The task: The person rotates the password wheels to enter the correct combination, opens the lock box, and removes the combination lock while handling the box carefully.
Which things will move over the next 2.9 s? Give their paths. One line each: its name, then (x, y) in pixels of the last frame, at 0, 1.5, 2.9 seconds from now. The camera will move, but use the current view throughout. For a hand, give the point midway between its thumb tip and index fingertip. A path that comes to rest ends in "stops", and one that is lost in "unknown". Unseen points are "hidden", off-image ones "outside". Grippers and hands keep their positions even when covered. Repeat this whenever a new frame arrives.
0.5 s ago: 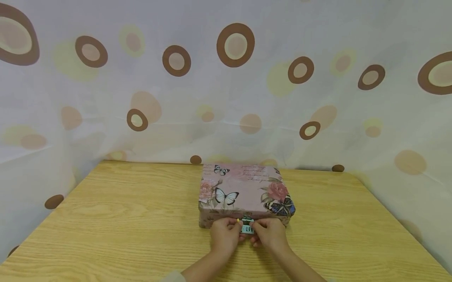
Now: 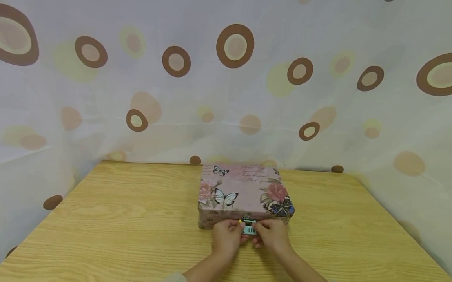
small light blue combination padlock: (249, 228) (266, 241) (304, 238)
left hand: (248, 220) (264, 234) (303, 236)
right hand: (256, 223) (272, 236) (312, 232)

